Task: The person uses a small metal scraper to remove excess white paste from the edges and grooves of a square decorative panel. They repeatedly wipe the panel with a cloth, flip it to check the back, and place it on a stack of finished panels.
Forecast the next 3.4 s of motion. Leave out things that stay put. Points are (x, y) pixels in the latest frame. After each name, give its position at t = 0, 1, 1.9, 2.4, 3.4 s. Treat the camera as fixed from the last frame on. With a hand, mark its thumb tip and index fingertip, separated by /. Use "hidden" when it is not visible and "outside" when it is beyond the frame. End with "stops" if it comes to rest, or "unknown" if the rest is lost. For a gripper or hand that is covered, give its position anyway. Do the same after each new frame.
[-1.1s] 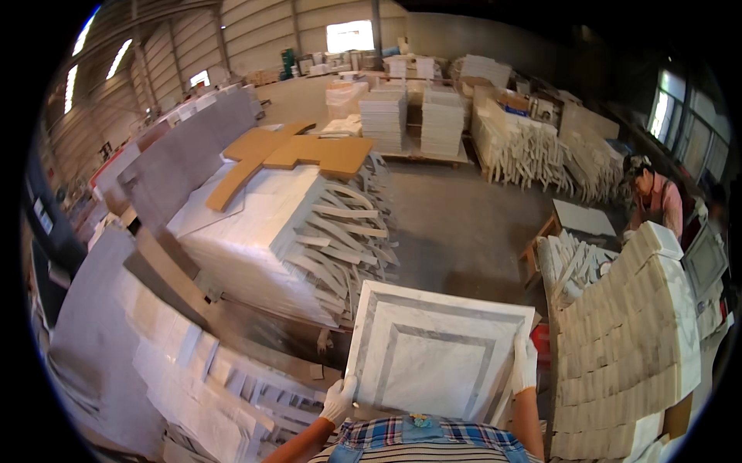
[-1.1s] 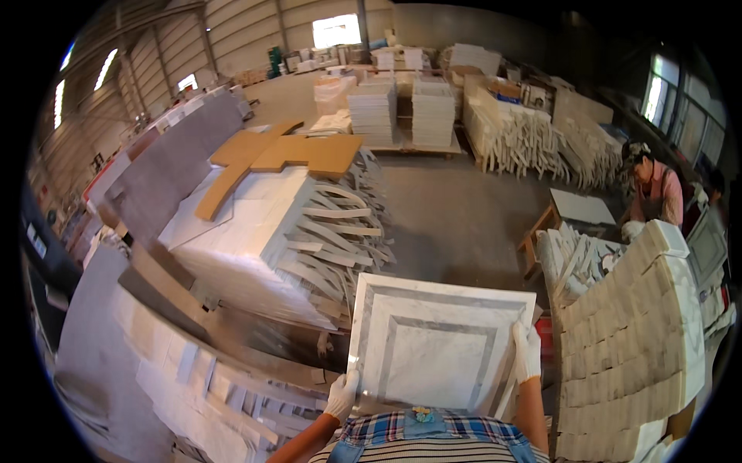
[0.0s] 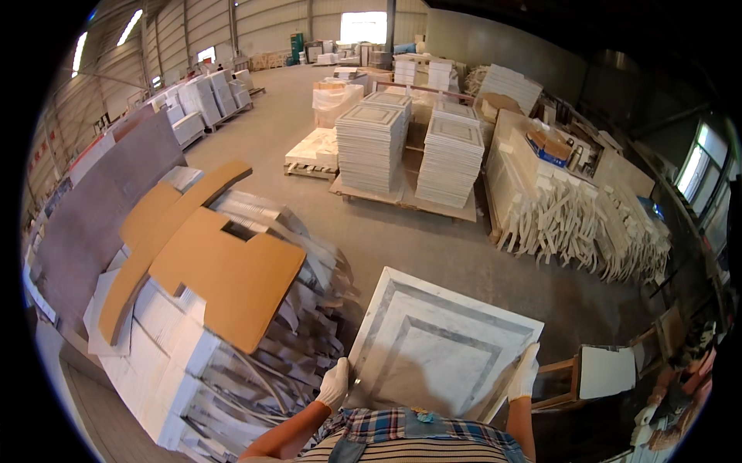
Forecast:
square white marble panel with grey borders: (436, 359) (414, 201) (379, 145) (372, 134) (366, 122)
left hand: (343, 357)/(353, 377) (370, 217)/(367, 232) (347, 146)/(345, 156) (341, 133)/(338, 143) (341, 116)/(332, 120)
right hand: (537, 341)/(521, 340) (461, 190)/(461, 200) (414, 137)/(412, 143) (401, 126)/(405, 133) (391, 123)/(402, 126)

